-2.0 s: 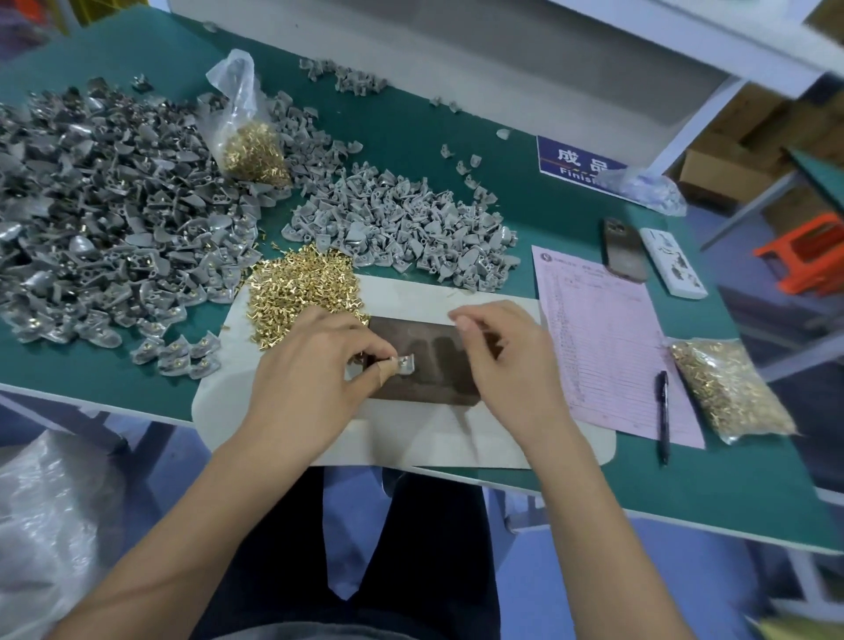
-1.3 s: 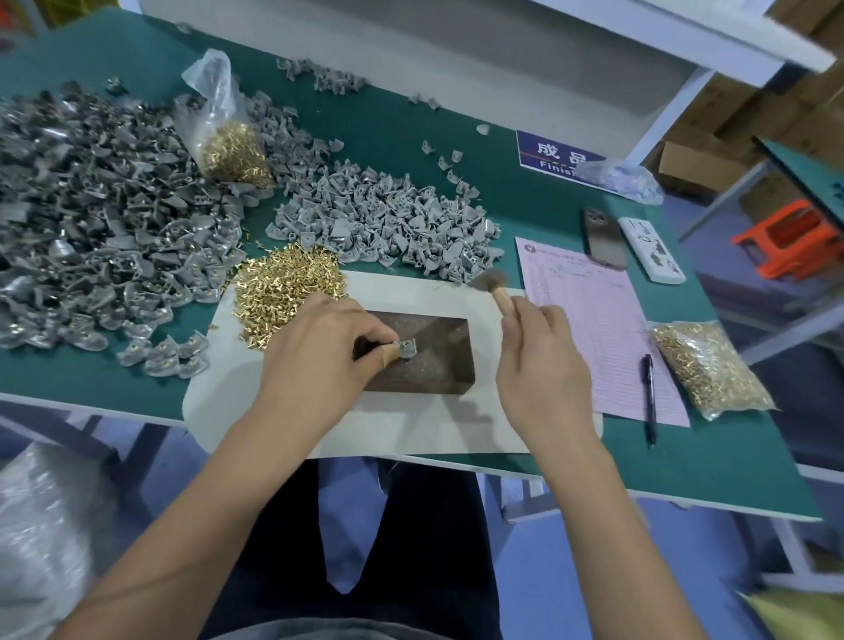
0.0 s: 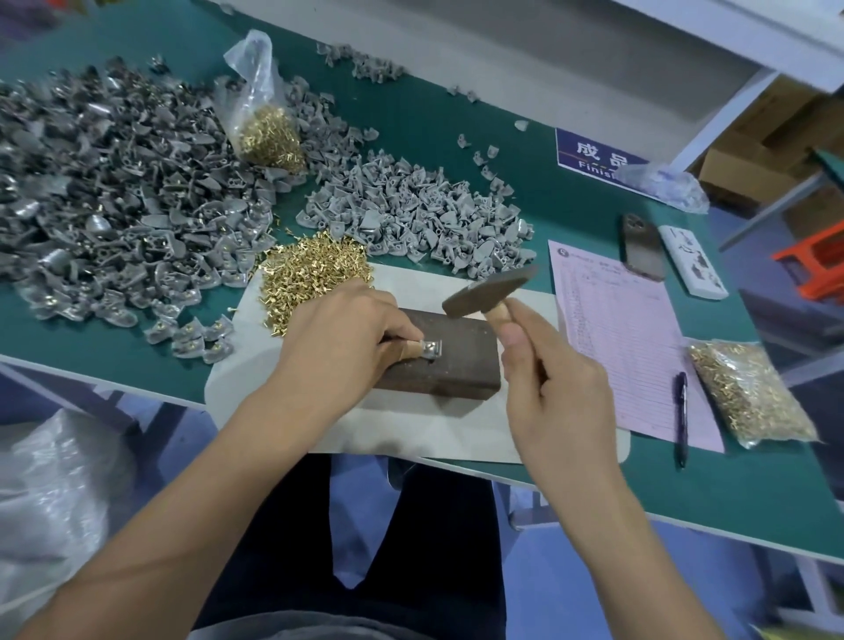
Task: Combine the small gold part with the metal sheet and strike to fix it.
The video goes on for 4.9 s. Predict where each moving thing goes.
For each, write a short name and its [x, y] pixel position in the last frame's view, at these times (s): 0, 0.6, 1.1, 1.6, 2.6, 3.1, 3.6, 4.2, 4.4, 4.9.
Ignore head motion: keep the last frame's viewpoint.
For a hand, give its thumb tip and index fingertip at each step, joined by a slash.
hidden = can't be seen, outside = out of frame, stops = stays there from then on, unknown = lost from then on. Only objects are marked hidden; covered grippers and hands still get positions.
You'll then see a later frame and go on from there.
wooden-handled hammer: [520, 343] [521, 344] [559, 358] [535, 360] stops
small grey metal piece: [430, 350] [430, 350] [430, 350] [370, 351] [241, 329] hidden hidden hidden hidden hidden
small grey metal piece: hidden hidden hidden hidden hidden hidden hidden hidden [376, 245] [415, 283]
tiny gold rivet: hidden hidden hidden hidden hidden hidden [340, 289] [390, 287] [406, 287] [443, 285]
left hand: [427, 345]/[423, 333] [424, 347]/[419, 336] [428, 345]/[419, 340] [361, 359]/[365, 350] [203, 349]/[200, 319] [194, 326]/[190, 313] [239, 318]/[234, 297] [385, 243]/[378, 228] [378, 244]/[377, 233] [403, 282]/[413, 274]
right hand: [511, 328]/[500, 302] [511, 327]/[496, 303] [548, 351]/[538, 313] [384, 353]/[380, 347] [252, 314]/[254, 323] [221, 286]/[231, 293] [319, 272]/[329, 284] [441, 280]/[449, 291] [437, 291]/[433, 283] [449, 297]/[445, 284]

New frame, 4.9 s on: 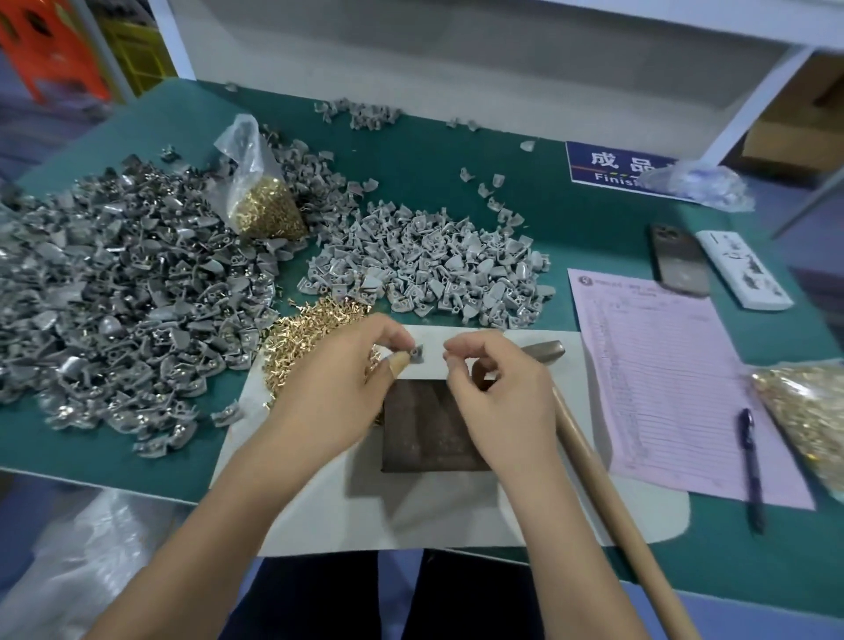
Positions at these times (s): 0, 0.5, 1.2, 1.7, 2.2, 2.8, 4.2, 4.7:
wooden-handled hammer: [561, 416] [561, 416] [561, 416] [561, 416] [561, 416] [561, 416] [531, 454] [583, 402]
small grey metal piece: [414, 354] [436, 434] [425, 430] [427, 434] [428, 435] [433, 433] stops
tiny gold rivet: [446, 351] [458, 402] [428, 421] [429, 424] [429, 425] [436, 432] stops
left hand: [402, 353]/[411, 346] [428, 430]/[431, 421] [425, 431]/[425, 419] [422, 429]/[421, 423] [422, 429]/[421, 427] [426, 426]/[418, 422] [431, 426]/[427, 411] [429, 429]/[423, 418]
right hand: [455, 362]/[447, 351] [471, 409]/[472, 408] [434, 421]/[425, 418] [433, 419]/[420, 416] [433, 425]/[419, 419] [537, 395]/[562, 388] [516, 460]/[499, 405] [571, 406]/[561, 356]

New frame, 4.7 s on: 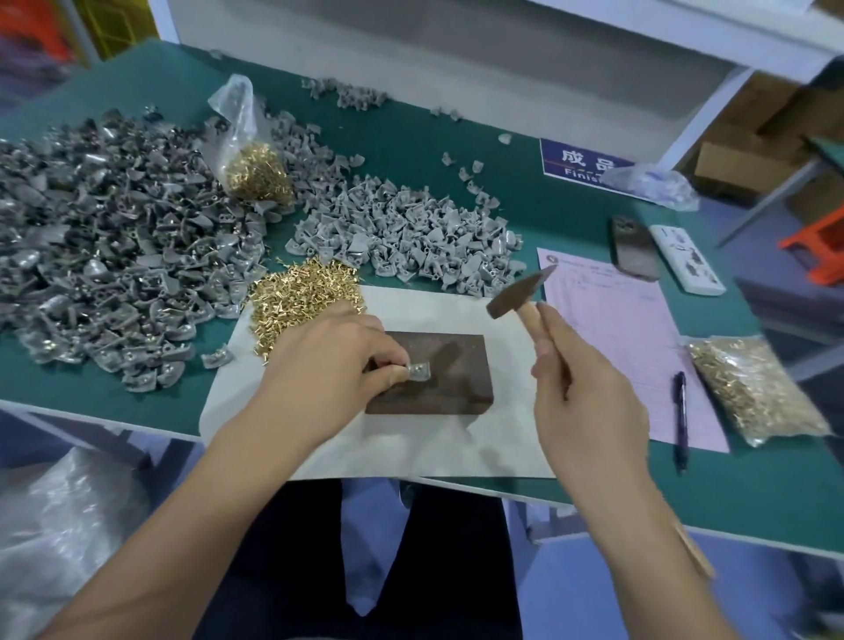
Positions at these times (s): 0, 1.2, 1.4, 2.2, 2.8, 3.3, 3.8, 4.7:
wooden-handled hammer: [549, 346] [529, 369] stops
small grey metal piece: [418, 372] [228, 388] [213, 384] [186, 327] hidden hidden hidden hidden
left hand: [413, 367]/[407, 359] [227, 398]/[222, 393] [184, 406]/[182, 391] [161, 366]/[150, 365] [354, 308]/[362, 308] [443, 263]/[441, 233] [462, 273]/[464, 263] [424, 295]/[427, 262]
right hand: [538, 345]/[531, 304] [235, 377]/[233, 383] [217, 369]/[217, 373] [179, 323]/[192, 315] [408, 285]/[407, 292] [505, 270]/[514, 247] [514, 273]/[503, 258] [416, 260]/[434, 270]

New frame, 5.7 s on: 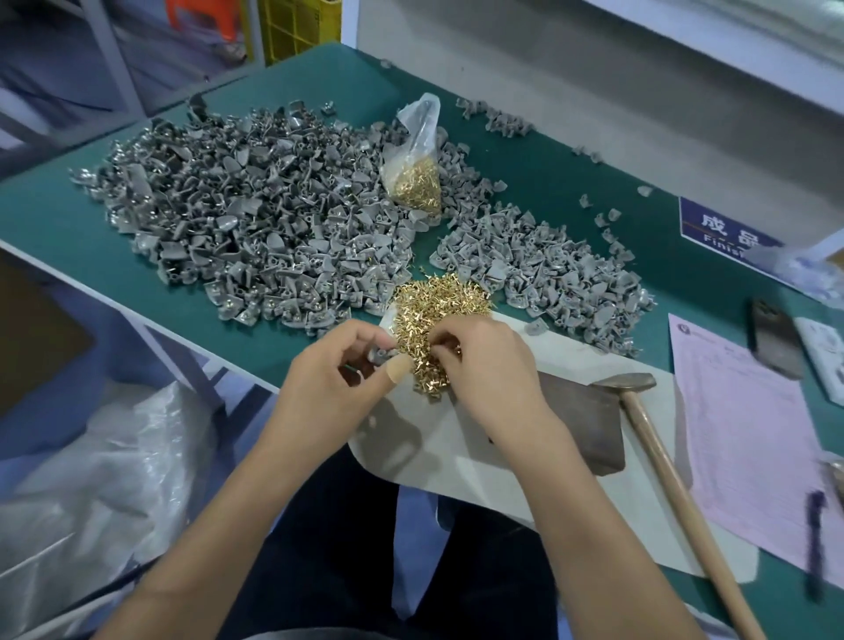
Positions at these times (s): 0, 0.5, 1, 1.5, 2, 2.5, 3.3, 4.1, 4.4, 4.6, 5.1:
wooden-handled hammer: [649, 438] [649, 438] [649, 438] [649, 438] [649, 438] [649, 438] [649, 438] [671, 435] [672, 451] [676, 434] [648, 452]
small grey metal piece: [382, 356] [453, 347] [579, 415] [567, 413] [571, 415] [567, 412] [566, 410] [576, 416] stops
tiny gold rivet: hidden [524, 334] [616, 393] [570, 407] [569, 407] [568, 406] hidden [579, 416] [577, 418] [577, 418] hidden
left hand: [404, 360]/[394, 349] [467, 362]/[458, 334] [585, 428]/[604, 383] [556, 413]/[568, 405] [562, 418]/[567, 407] [558, 416]/[570, 410] [559, 414]/[565, 407] [567, 413]/[567, 410] [563, 413]/[568, 409] [560, 412]/[567, 408] [567, 411]/[567, 407]
right hand: [437, 342]/[428, 339] [531, 340]/[520, 331] [626, 400]/[622, 401] [575, 409]/[571, 407] [577, 406]/[568, 409] [581, 412]/[568, 418] [585, 404]/[568, 409] [681, 418]/[671, 409] [675, 429]/[645, 417] [688, 419]/[667, 386] [652, 433]/[641, 399]

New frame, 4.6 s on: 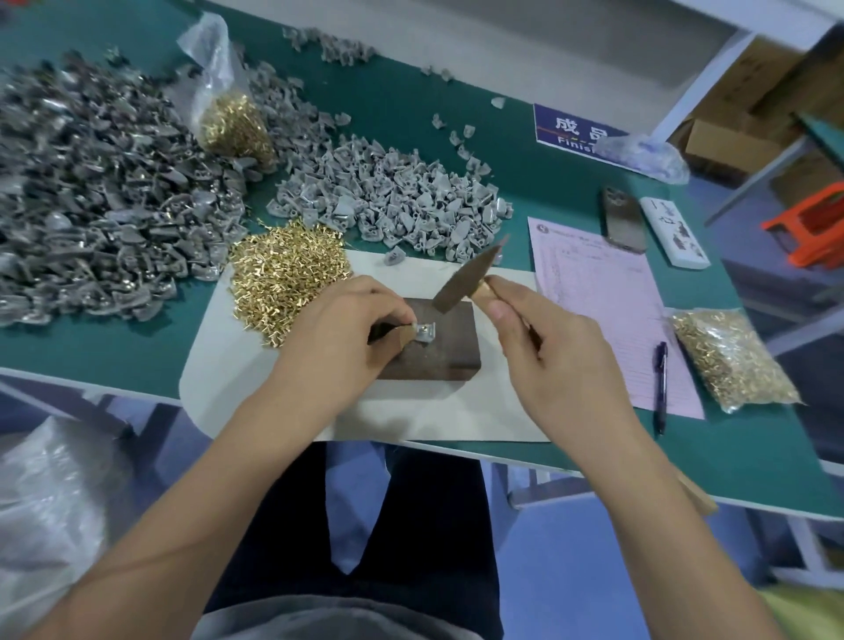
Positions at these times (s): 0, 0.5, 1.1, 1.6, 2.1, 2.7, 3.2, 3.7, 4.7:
wooden-handled hammer: [512, 321] [495, 345] [489, 360] [523, 329] [522, 342] stops
small grey metal piece: [423, 333] [422, 333] [421, 335] [424, 331] [410, 304] [148, 346] hidden hidden hidden
tiny gold rivet: [426, 331] hidden hidden [426, 329] [413, 303] hidden hidden hidden hidden
handful of grey metal pieces: hidden hidden hidden hidden hidden hidden hidden [430, 206] [439, 251]
left hand: [409, 330]/[414, 325] [414, 327]/[414, 323] [411, 328]/[413, 321] [413, 326]/[414, 321] [393, 314]/[396, 308] [138, 358]/[133, 346] [171, 337]/[178, 321] [383, 252]/[393, 247] [414, 202]/[445, 196]
right hand: [501, 301]/[488, 276] [480, 325]/[471, 296] [472, 335]/[458, 305] [514, 315]/[505, 283] [448, 303]/[438, 289] [158, 335]/[160, 337] [200, 275]/[202, 279] [449, 227]/[453, 219] [470, 237]/[459, 217]

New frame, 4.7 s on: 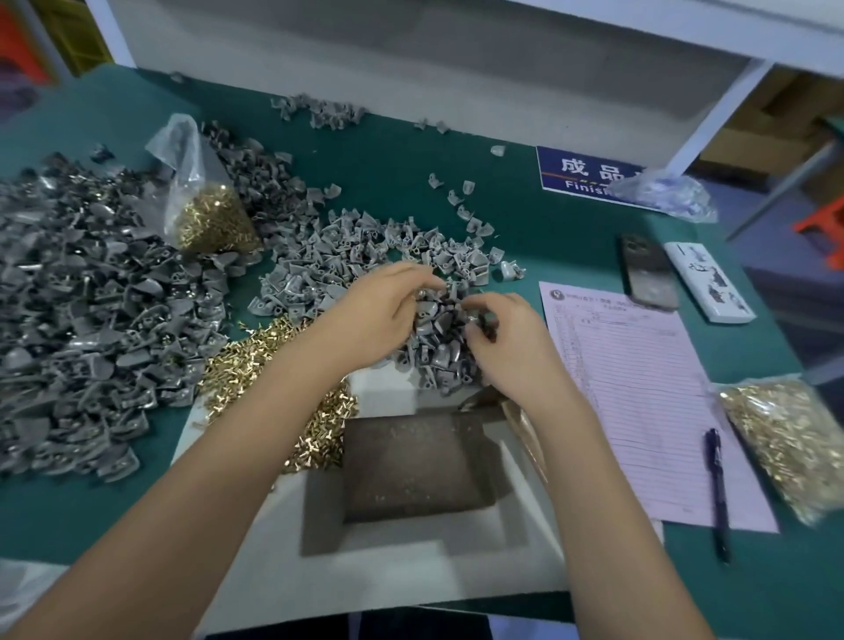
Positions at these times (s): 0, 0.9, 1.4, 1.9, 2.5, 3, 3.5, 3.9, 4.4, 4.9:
small grey metal piece: hidden [377, 446] [172, 517] [157, 513] [283, 508] [404, 487] [396, 490] [400, 488] stops
tiny gold rivet: hidden hidden hidden hidden [359, 428] [405, 477] [398, 480] [401, 479] [401, 479] [407, 484]
handful of grey metal pieces: [442, 340] [434, 363] stops
left hand: [409, 293]/[443, 281] [392, 492]/[378, 422] [167, 519]/[171, 481] [141, 524]/[153, 498] [273, 513]/[265, 507] [395, 490]/[395, 474] [399, 490]/[396, 477] [396, 492]/[394, 478] stops
right hand: [476, 324]/[462, 300] [377, 445]/[384, 395] [278, 444]/[270, 412] [275, 414]/[273, 418] [376, 432]/[348, 418] [408, 475]/[404, 471] [407, 480]/[392, 485] [409, 481]/[398, 491] [413, 477]/[402, 483] [531, 462]/[537, 434]

